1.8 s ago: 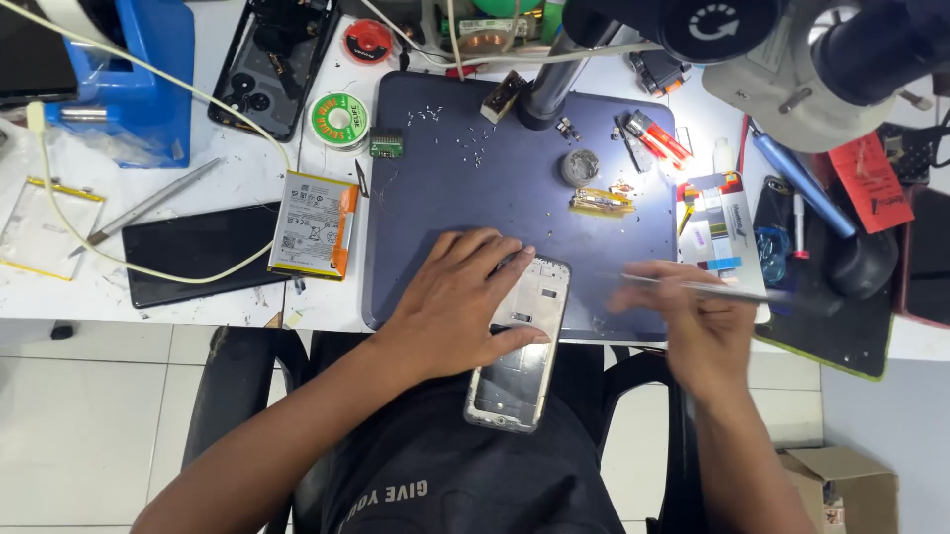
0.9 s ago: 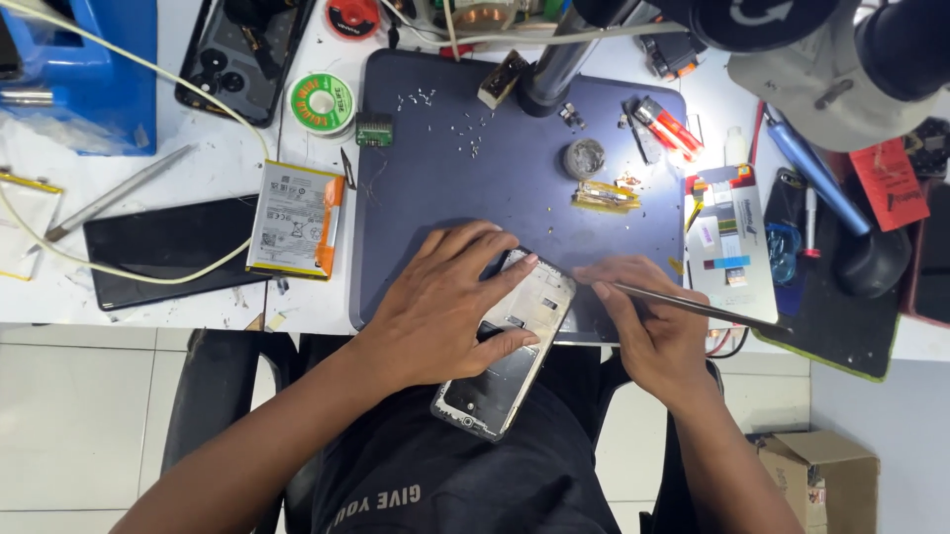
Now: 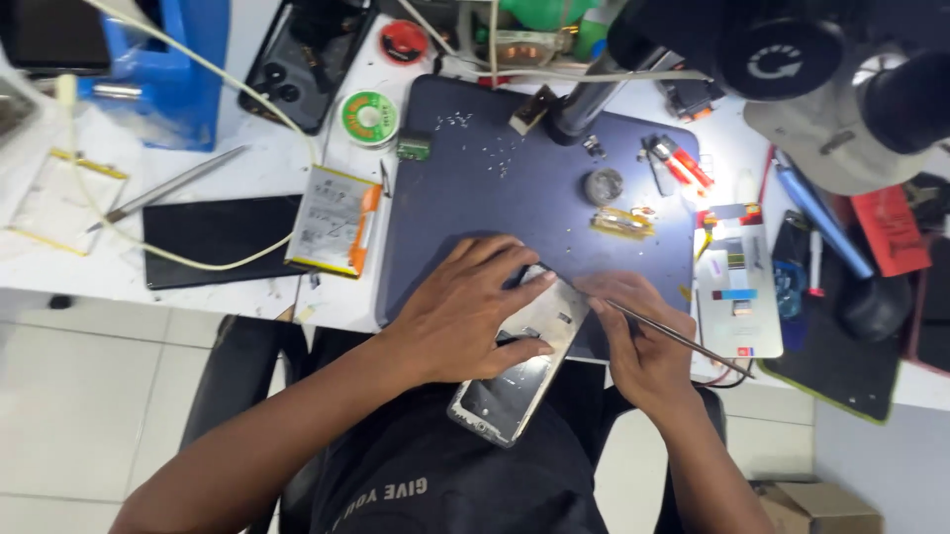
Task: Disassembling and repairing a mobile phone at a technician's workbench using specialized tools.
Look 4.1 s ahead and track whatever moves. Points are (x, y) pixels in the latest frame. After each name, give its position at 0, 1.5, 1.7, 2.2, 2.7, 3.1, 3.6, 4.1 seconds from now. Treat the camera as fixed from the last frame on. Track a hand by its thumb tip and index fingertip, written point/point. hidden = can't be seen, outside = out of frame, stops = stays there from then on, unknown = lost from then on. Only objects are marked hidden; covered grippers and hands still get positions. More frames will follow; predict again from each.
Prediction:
silver and black phone frame: (520, 355) (506, 353) (505, 353) (504, 357) (518, 360) (520, 355) (528, 362) (551, 370)
long metal scraper tool: (663, 331) (661, 325) (660, 321) (658, 320) (655, 316) (646, 312) (642, 302) (655, 307)
right hand: (597, 296)/(585, 293) (589, 291)/(577, 287) (588, 289)/(576, 288) (588, 287)/(572, 288) (592, 287)/(573, 287) (590, 283)/(571, 284) (584, 279)/(569, 281) (596, 275)/(576, 270)

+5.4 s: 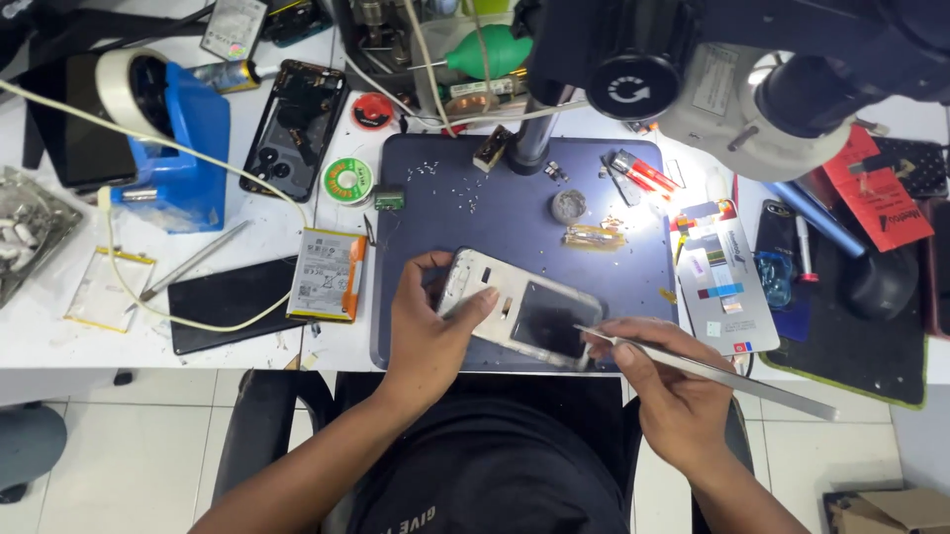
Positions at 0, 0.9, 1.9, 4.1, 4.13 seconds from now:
silver and black phone frame: (521, 310) (475, 318) stops
long metal scraper tool: (708, 372) (744, 409) (689, 337) (681, 295) (686, 296)
left hand: (489, 292)/(453, 263) (498, 388)/(490, 395) (510, 372)/(503, 309) (527, 371)/(530, 336) (527, 372)/(529, 336)
right hand: (619, 347)/(606, 329) (624, 384)/(609, 383) (598, 315)/(597, 308) (606, 278)/(601, 289) (618, 284)/(618, 293)

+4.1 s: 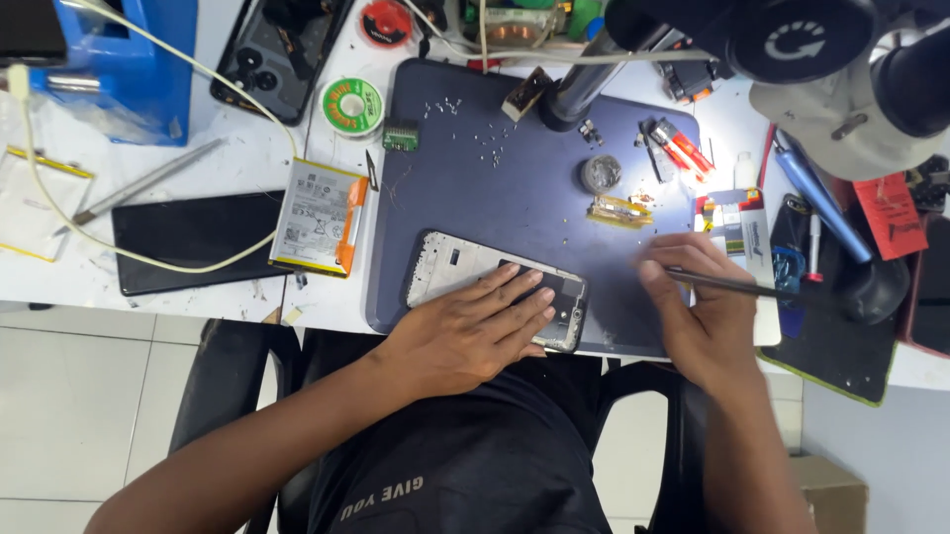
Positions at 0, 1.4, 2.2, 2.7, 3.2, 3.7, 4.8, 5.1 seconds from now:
long metal scraper tool: (724, 283) hidden (665, 255) (666, 259) (666, 259) (666, 259) (727, 286) (783, 354)
left hand: (545, 349)/(551, 310) (515, 318)/(534, 295) (551, 343)/(555, 307) stops

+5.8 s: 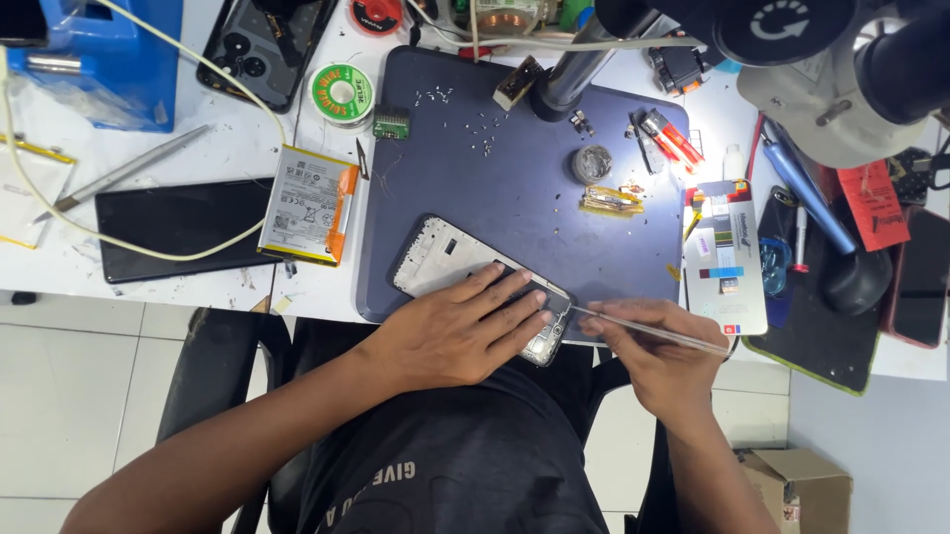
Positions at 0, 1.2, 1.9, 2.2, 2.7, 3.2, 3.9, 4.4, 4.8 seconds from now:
long metal scraper tool: (653, 329) (651, 353) (642, 342) (636, 334) (631, 340) (574, 285) (565, 222) (660, 251) (682, 264)
right hand: (597, 319)/(607, 311) (572, 304)/(566, 301) (564, 302)/(558, 295) (561, 293)/(553, 290) (550, 293)/(541, 290) (505, 262)/(496, 258) (551, 247)/(551, 248) (606, 290)/(620, 292) (547, 277)/(563, 291)

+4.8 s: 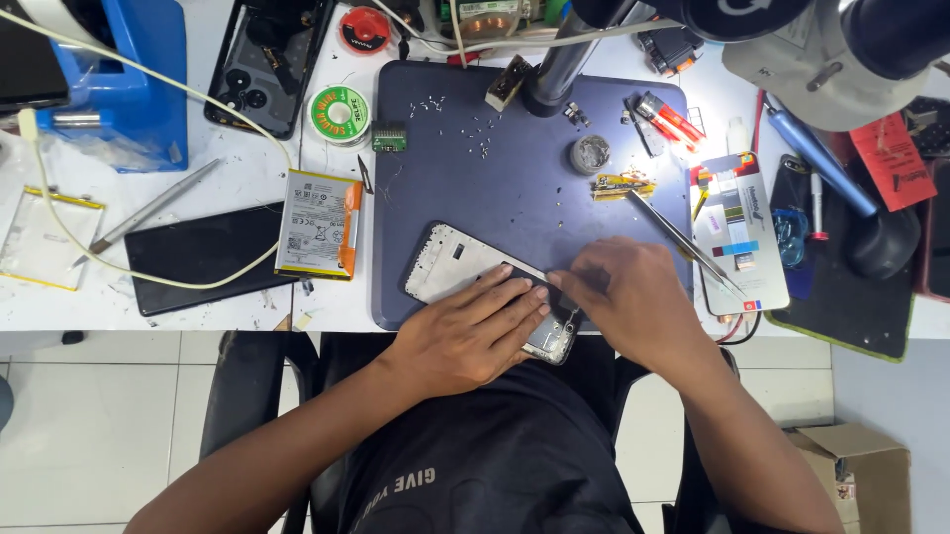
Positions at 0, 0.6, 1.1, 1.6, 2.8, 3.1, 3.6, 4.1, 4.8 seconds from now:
silver and black phone frame: (491, 294) (491, 296) (495, 291) (495, 294) (498, 300) (521, 327) (523, 329) stops
long metal scraper tool: (683, 242) (683, 242) (683, 242) (683, 242) (756, 235) (708, 341) (665, 305) (672, 327) (674, 302)
left hand: (537, 347)/(546, 309) (538, 350)/(544, 314) (539, 350)/(543, 314) (540, 348)/(546, 311) (555, 348)/(543, 275) (563, 359)/(545, 280) (566, 360)/(542, 281) (565, 359)/(540, 279) (554, 365)/(541, 277)
right hand: (554, 270)/(572, 282) (564, 254)/(575, 266) (526, 242)/(565, 260) (573, 274)/(564, 274) (682, 291)/(709, 261) (623, 293)/(641, 305) (602, 283)/(594, 278) (591, 279)/(587, 276) (586, 269)/(577, 268)

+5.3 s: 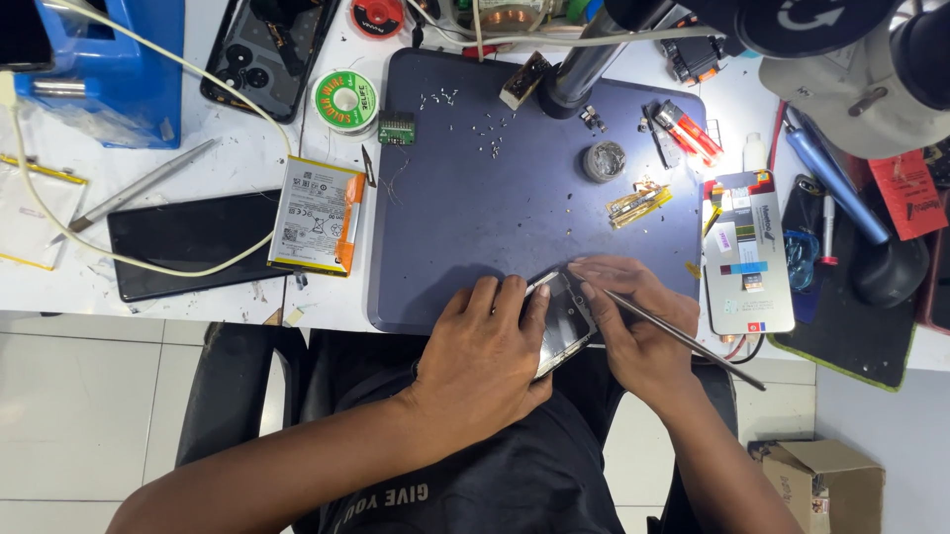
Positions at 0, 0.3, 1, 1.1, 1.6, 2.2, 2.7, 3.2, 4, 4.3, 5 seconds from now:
silver and black phone frame: (520, 341) (521, 340) (495, 332) (484, 326) (475, 316) (475, 317) (474, 315) (493, 320) (505, 343) (506, 343) (515, 336)
long metal scraper tool: (671, 331) (673, 325) (674, 268) (673, 267) (677, 269) (676, 271) (677, 270) (747, 307) (690, 361) (688, 368) (739, 335)
left hand: (551, 373)/(541, 285) (549, 375)/(539, 287) (503, 362)/(532, 289) (491, 358)/(528, 287) (483, 356)/(526, 291) (481, 355)/(529, 291) (479, 353)/(525, 292) (533, 360)/(518, 264) (551, 354)/(516, 271) (549, 353)/(515, 270) (556, 334)/(514, 248)
right hand: (588, 282)/(581, 277) (586, 281)/(582, 278) (578, 269)/(576, 272) (577, 270)/(575, 272) (579, 272)/(572, 276) (576, 270)/(569, 275) (580, 272)/(572, 274) (628, 257)/(626, 250) (600, 309)/(593, 303) (604, 311)/(592, 301) (635, 308)/(637, 297)

